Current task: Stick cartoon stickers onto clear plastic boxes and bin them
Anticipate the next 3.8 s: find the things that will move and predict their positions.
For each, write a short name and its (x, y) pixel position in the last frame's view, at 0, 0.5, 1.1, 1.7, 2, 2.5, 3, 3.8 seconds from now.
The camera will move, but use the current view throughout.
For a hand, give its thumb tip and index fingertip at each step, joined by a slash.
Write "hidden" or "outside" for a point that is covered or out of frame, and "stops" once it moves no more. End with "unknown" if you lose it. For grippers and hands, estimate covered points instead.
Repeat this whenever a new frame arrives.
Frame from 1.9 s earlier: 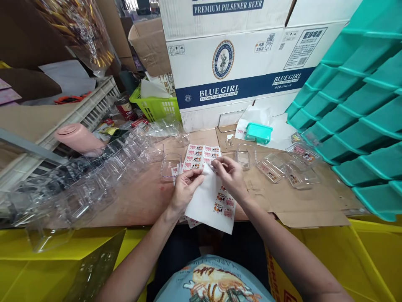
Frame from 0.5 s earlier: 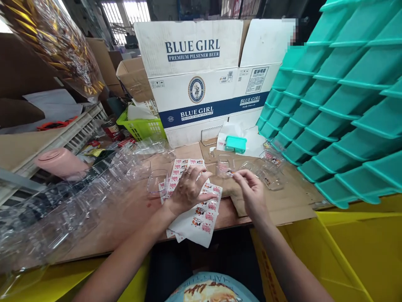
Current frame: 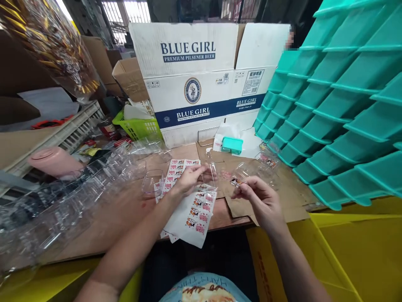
clear plastic box: (207, 170) (188, 196) (188, 194) (188, 194) (187, 193) (187, 191) (188, 193) (186, 196)
cartoon sticker: (230, 179) (203, 192) (192, 194) (192, 194) (191, 194) (189, 192) (190, 192) (188, 196)
left hand: (211, 167)/(214, 175) (188, 191)/(190, 184) (189, 198)/(188, 192) (189, 197)/(189, 188) (189, 198)/(188, 189) (187, 198)/(186, 189) (187, 198)/(185, 191) (184, 195)/(184, 190)
right hand: (239, 187)/(238, 190) (211, 196)/(212, 198) (201, 200)/(203, 204) (200, 199)/(202, 202) (199, 198)/(202, 202) (197, 196)/(201, 202) (196, 195)/(202, 202) (193, 198)/(198, 203)

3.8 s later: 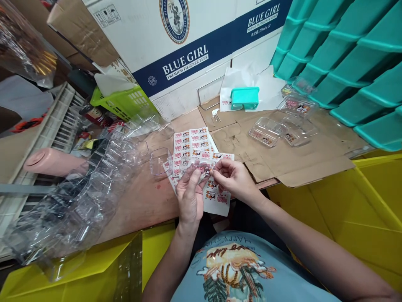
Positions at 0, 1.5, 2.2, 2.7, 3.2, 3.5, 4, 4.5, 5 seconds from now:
cartoon sticker sheet: (215, 193) (214, 187) (208, 184) (204, 193) (208, 192) (200, 187) (195, 192) stops
clear plastic box: (200, 172) (275, 130) hidden hidden hidden hidden hidden hidden hidden
clear plastic box: (160, 162) (160, 162) (160, 162) (160, 162) (160, 162) (160, 162) (160, 162) (164, 162) (192, 163)
cartoon sticker: hidden hidden (202, 148) (197, 155) (198, 155) (218, 119) (202, 150) (210, 138) (191, 163)
left hand: (198, 172)/(196, 165) (208, 173)/(199, 164) (199, 157)/(198, 156) (193, 161)/(192, 158) (196, 162)/(196, 158) (195, 155)/(191, 149) (195, 146)/(195, 145) (172, 158)/(167, 159) (172, 164)/(171, 160)
right hand: (209, 173)/(217, 177) (259, 122)/(262, 106) (207, 151)/(210, 154) (195, 158)/(192, 158) (198, 153)/(198, 157) (224, 114)/(222, 119) (217, 142)/(212, 138) (216, 142)/(214, 144) (210, 166)/(203, 162)

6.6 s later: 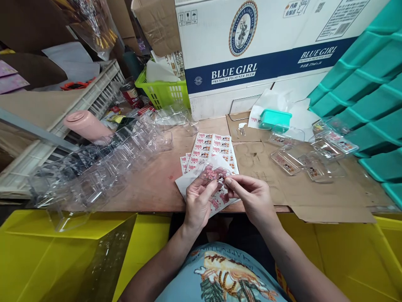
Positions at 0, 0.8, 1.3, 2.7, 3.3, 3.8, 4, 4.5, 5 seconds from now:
cartoon sticker sheet: (212, 193) (212, 193) (212, 193) (213, 179) (214, 179) (196, 186) (187, 189) (193, 196) (193, 196)
cartoon sticker: hidden hidden hidden hidden (213, 150) (208, 154) (216, 141) (226, 127) (251, 130)
left hand: (219, 182)/(217, 171) (206, 175)/(210, 174) (208, 175)/(213, 174) (204, 160)/(203, 160) (199, 168)/(201, 166) unknown
right hand: (227, 181)/(225, 181) (219, 179)/(218, 183) (223, 178)/(231, 166) (207, 160)/(204, 156) (217, 148)/(217, 154) (213, 155)/(208, 153) (221, 144)/(220, 140) (245, 141)/(239, 130) (233, 153)/(234, 136)

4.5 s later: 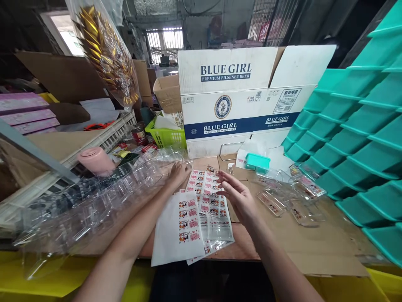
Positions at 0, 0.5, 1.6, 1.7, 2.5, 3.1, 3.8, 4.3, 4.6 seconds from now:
clear plastic box: hidden hidden hidden hidden (213, 186) (200, 207) (201, 208) stops
cartoon sticker: (212, 170) (230, 174) hidden hidden (238, 162) (206, 205) (205, 209) stops
left hand: (192, 168)/(189, 168) (208, 187)/(207, 189) (209, 195)/(215, 187) (199, 182)/(200, 169) (196, 184)/(202, 186) (206, 212)/(204, 205) (207, 215)/(207, 209) (206, 217)/(206, 209) (200, 214)/(203, 209)
right hand: (226, 183)/(222, 173) (217, 192)/(218, 178) (215, 187)/(209, 187) (223, 186)/(217, 187) (211, 197)/(239, 170) (231, 233)/(217, 207) (228, 232)/(215, 214) (224, 231)/(213, 213) (221, 231)/(212, 213)

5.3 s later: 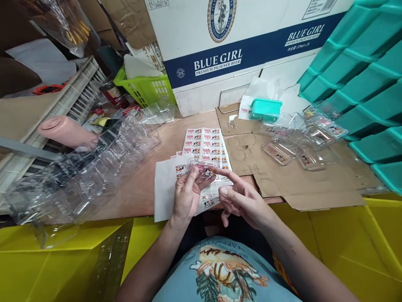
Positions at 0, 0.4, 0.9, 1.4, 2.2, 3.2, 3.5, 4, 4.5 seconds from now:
cartoon sticker sheet: (172, 186) (172, 186) (172, 186) (172, 186) (202, 181) (188, 169) (173, 154) (149, 130) (197, 159)
clear plastic box: (202, 174) (202, 174) (205, 173) (253, 136) hidden hidden hidden hidden hidden
cartoon sticker: (204, 172) (204, 172) (205, 170) (253, 136) hidden hidden hidden hidden hidden
cartoon sticker: hidden hidden hidden hidden hidden (208, 151) (198, 152) (224, 134) (224, 137)
left hand: (198, 169)/(202, 168) (201, 169)/(203, 168) (203, 169)/(205, 167) (212, 171)/(208, 155) (183, 167)/(184, 162) (197, 155)/(206, 157) (196, 151)/(206, 144) (155, 140)/(134, 119) (198, 161)/(198, 151)
right hand: (221, 190)/(213, 169) (213, 195)/(213, 167) (207, 198)/(212, 168) (258, 148)/(272, 119) (197, 155)/(200, 160) (215, 145)/(220, 146) (208, 160)/(206, 156) (234, 151)/(232, 143) (219, 150)/(222, 135)

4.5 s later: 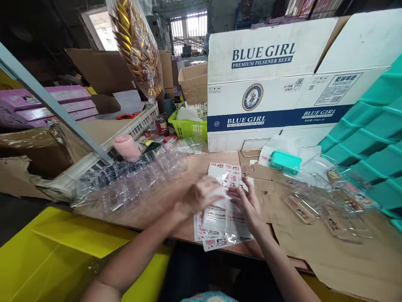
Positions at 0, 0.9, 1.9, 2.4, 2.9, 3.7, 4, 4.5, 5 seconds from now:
cartoon sticker sheet: (217, 191) (226, 187) stops
clear plastic box: hidden (179, 169) (215, 226) (207, 227) (165, 249) (197, 232) (204, 230) (206, 224) (206, 223)
cartoon sticker: (245, 178) hidden (244, 187) hidden hidden (204, 234) (210, 232) (209, 225) (209, 224)
left hand: (220, 193)/(221, 183) (180, 177)/(178, 159) (207, 237)/(221, 232) (206, 231)/(212, 225) (154, 242)/(168, 230) (203, 245)/(206, 232) (210, 239)/(212, 226) (211, 232)/(213, 224) (212, 231)/(214, 221)

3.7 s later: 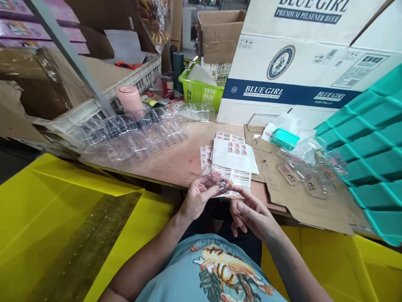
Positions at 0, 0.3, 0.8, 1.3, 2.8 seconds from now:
clear plastic box: (217, 179) (221, 178) (221, 175) stops
cartoon sticker: (221, 181) (225, 181) (224, 177) (223, 176) (224, 173)
left hand: (223, 187)/(224, 179) (227, 184)/(227, 176) (228, 180)/(228, 176) (227, 180)/(227, 174) (216, 170)/(222, 172)
right hand: (238, 204)/(229, 189) (242, 202)/(233, 187) (241, 198)/(232, 185) (239, 195)/(229, 182) (234, 180)/(229, 183)

